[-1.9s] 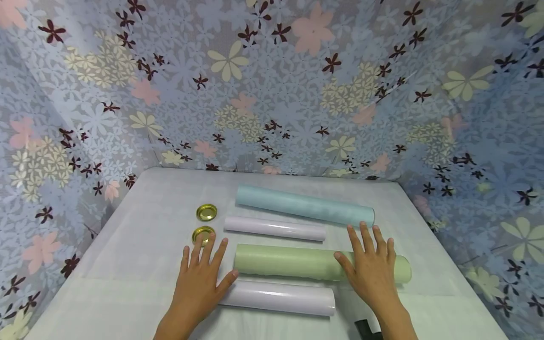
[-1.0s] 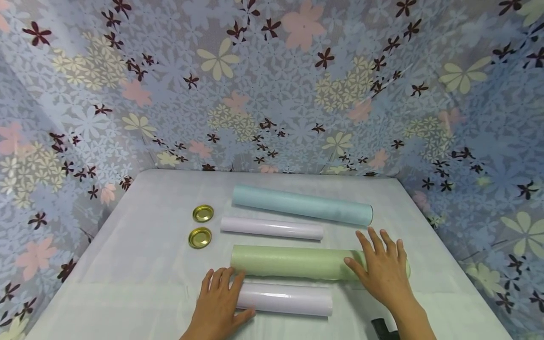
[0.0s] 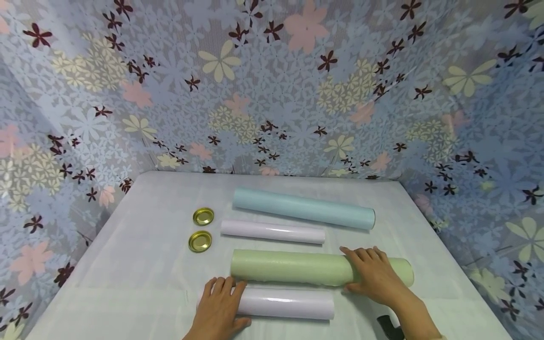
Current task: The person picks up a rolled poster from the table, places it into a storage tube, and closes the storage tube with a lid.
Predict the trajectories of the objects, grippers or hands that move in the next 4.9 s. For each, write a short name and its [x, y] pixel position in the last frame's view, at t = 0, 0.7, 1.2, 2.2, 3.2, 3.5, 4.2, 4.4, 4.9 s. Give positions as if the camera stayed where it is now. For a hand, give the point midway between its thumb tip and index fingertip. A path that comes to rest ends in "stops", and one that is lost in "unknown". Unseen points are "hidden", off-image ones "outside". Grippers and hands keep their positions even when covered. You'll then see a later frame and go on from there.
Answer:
green storage tube: [321, 269] [321, 268] [323, 268] [336, 250] [360, 237] [367, 237] [375, 240] stops
white rolled poster: [267, 302] [267, 302] [263, 302] [246, 286] [198, 259] [189, 252] [172, 240] [172, 239] [175, 235]
left hand: [255, 300] [254, 301] [250, 300] [230, 286] [185, 260] [177, 253] [162, 240] [162, 239] [166, 235]
right hand: [348, 266] [346, 268] [348, 268] [362, 251] [384, 240] [390, 239] [397, 242] stops

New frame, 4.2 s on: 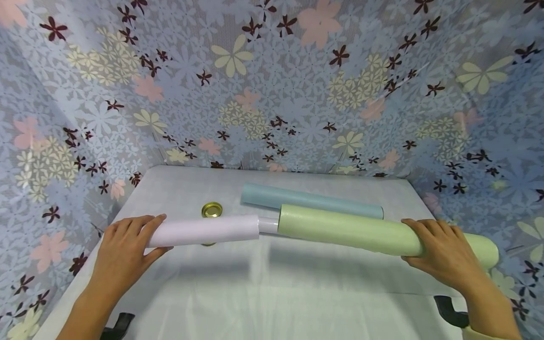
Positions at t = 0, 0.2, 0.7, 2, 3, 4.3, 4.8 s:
green storage tube: [385, 237] [385, 237] [385, 238] [372, 238] [356, 237] [349, 236] [355, 235]
white rolled poster: [185, 232] [185, 231] [188, 228] [209, 229] [241, 229] stops
left hand: [175, 233] [175, 231] [179, 228] [198, 228] [228, 229] [251, 228] [236, 231]
right hand: [407, 239] [405, 240] [405, 242] [397, 241] [383, 238] [377, 237] [382, 237]

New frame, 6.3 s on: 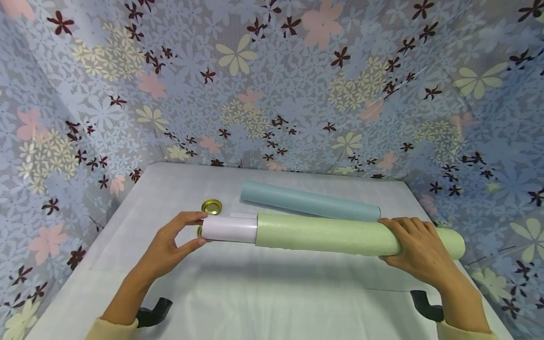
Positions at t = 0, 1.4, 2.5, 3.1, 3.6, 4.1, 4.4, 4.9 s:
gold metal lid: [201, 232] [201, 232] [201, 232] [201, 232] [214, 226] stops
left hand: [214, 228] [257, 230] [234, 223] [223, 227] stops

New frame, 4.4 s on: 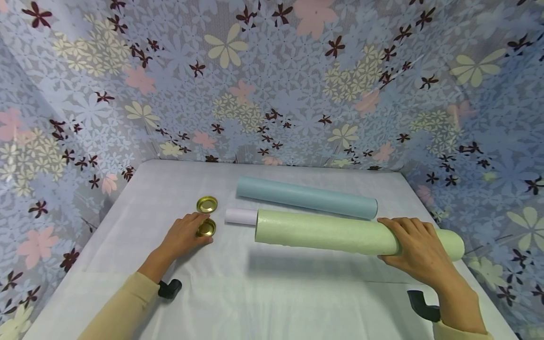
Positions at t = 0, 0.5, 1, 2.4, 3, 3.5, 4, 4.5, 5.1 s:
gold metal lid: [205, 228] [205, 228] [203, 223] [211, 229] [229, 231] [244, 232] [248, 234] [250, 235] [249, 240]
left hand: [219, 226] [219, 227] [217, 221] [223, 224] [238, 227] [250, 228] [255, 230] [255, 231] [252, 235]

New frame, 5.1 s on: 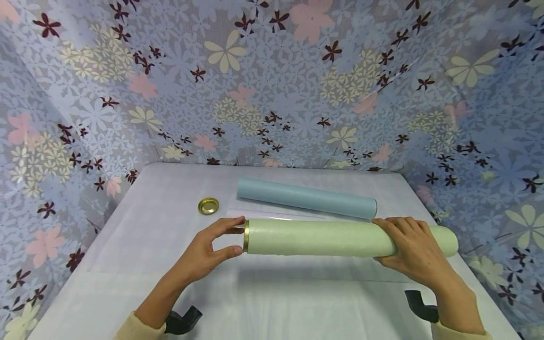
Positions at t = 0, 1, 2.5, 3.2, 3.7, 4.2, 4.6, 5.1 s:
green storage tube: [351, 239] [349, 239] [345, 250] [326, 269] [314, 273] stops
left hand: [251, 234] [256, 234] [270, 249] [255, 263] [246, 268] stops
right hand: [381, 240] [377, 240] [373, 251] [354, 269] [343, 273] [340, 272] [338, 271] [337, 267]

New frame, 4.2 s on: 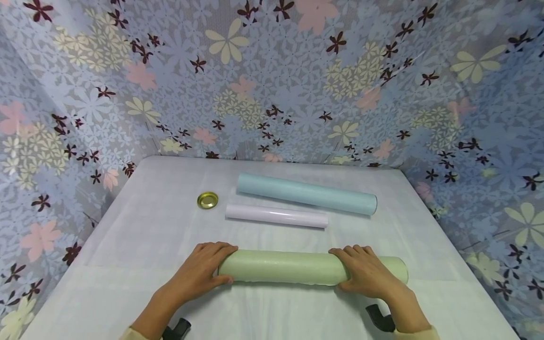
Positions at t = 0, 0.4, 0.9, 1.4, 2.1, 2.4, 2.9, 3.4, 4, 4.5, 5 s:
left hand: [244, 264] [244, 263] [245, 262] [246, 251] [250, 213] [254, 206] [262, 208] [265, 214] stops
right hand: [340, 268] [338, 267] [338, 263] [341, 253] [358, 202] [351, 193] [338, 192] [331, 193] [327, 197] [328, 198] [335, 198]

